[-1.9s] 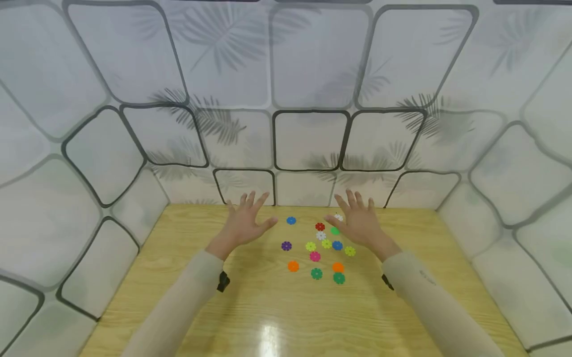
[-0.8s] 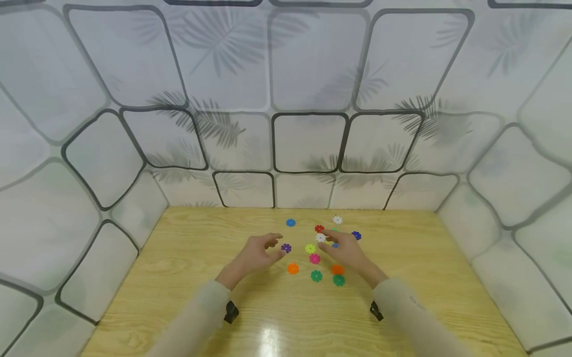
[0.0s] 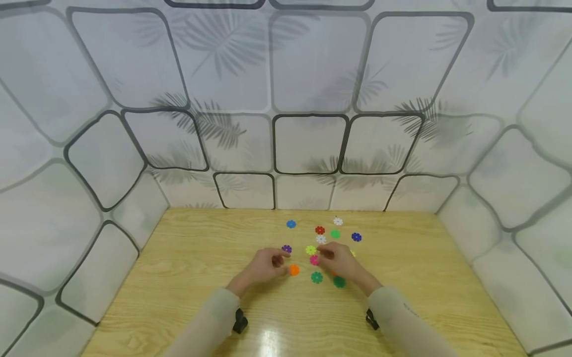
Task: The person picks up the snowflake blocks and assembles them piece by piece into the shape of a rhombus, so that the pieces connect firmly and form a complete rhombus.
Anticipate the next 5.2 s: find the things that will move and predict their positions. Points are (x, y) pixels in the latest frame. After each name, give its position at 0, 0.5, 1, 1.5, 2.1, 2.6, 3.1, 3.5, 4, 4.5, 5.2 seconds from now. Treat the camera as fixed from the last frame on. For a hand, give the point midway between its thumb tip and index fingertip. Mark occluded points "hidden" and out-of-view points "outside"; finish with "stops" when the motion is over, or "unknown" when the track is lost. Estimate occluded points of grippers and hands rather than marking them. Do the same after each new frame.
orange snowflake block: (294, 270) (294, 270) (294, 270) (294, 270) (293, 268) (289, 254) (286, 242) (289, 240) (291, 238) stops
pink snowflake block: (315, 261) (315, 261) (314, 260) (314, 259) (315, 259) (313, 255) (311, 244) (308, 241) (305, 239) stops
left hand: (290, 264) (293, 269) (294, 271) (293, 271) (294, 268) (288, 253) (285, 240) (288, 237) (290, 235) (292, 235) (295, 237)
right hand: (317, 254) (316, 255) (314, 256) (313, 258) (314, 259) (313, 256) (311, 245) (308, 242) (306, 240) stops

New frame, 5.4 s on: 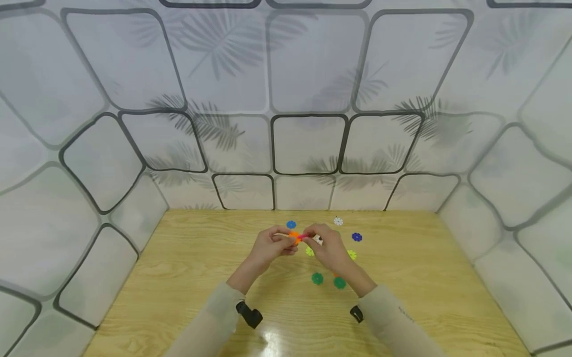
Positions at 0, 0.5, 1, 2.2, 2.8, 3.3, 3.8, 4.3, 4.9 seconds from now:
yellow snowflake block: (310, 251) (310, 251) (310, 251) (310, 250) (311, 249) (311, 239) (308, 232) stops
right hand: (302, 239) (304, 237) (310, 241) (309, 251) (309, 248) (310, 236) (308, 228) stops

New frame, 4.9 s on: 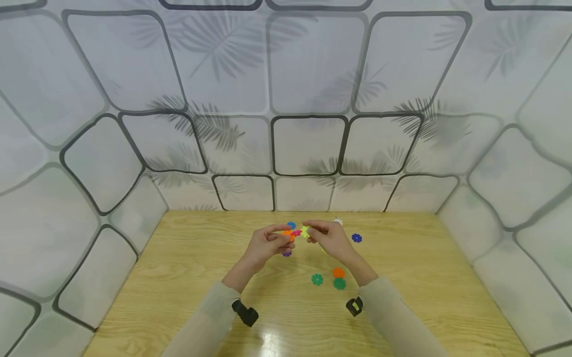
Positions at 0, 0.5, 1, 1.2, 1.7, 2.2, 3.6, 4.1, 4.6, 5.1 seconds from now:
right hand: (305, 226) (305, 226) (303, 228) (304, 230) (303, 231) (306, 231) (328, 248) (326, 247) (325, 249) (323, 239)

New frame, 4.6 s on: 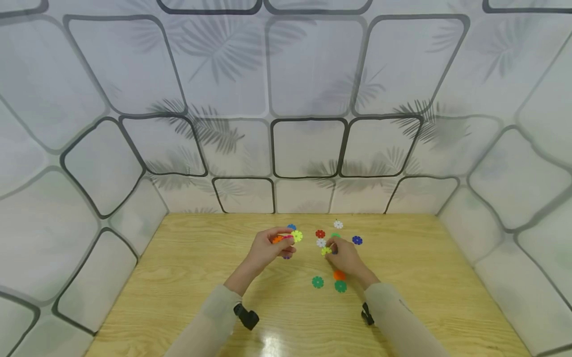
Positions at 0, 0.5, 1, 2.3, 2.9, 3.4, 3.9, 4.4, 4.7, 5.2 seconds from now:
yellow snowflake block: (326, 251) (322, 243) (317, 232) (307, 231) (307, 231) (306, 235) (304, 237) (303, 236) (300, 232) (298, 229)
right hand: (326, 251) (323, 241) (317, 231) (308, 232) (307, 230) (306, 234) (304, 237) (307, 234) (316, 232) (325, 236)

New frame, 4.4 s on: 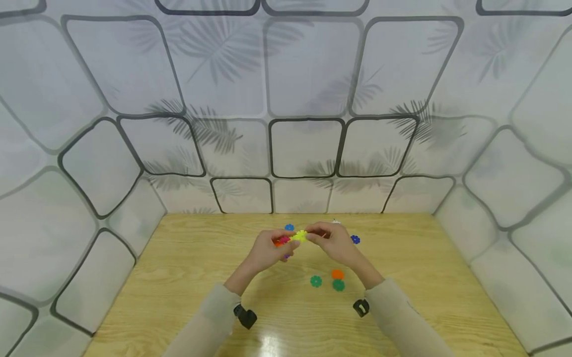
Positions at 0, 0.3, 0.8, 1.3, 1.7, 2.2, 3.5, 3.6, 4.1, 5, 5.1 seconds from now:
blue snowflake block: (333, 253) (333, 253) (333, 253) (333, 253) (333, 253) (332, 253) (331, 248) (329, 246) (322, 235) (308, 229) (307, 229)
left hand: (298, 238) (296, 237) (294, 233) stops
right hand: (305, 234) (314, 231) (323, 235) (329, 241) (331, 245) (332, 248) (333, 247) (331, 244) (321, 236) (309, 230) (308, 229)

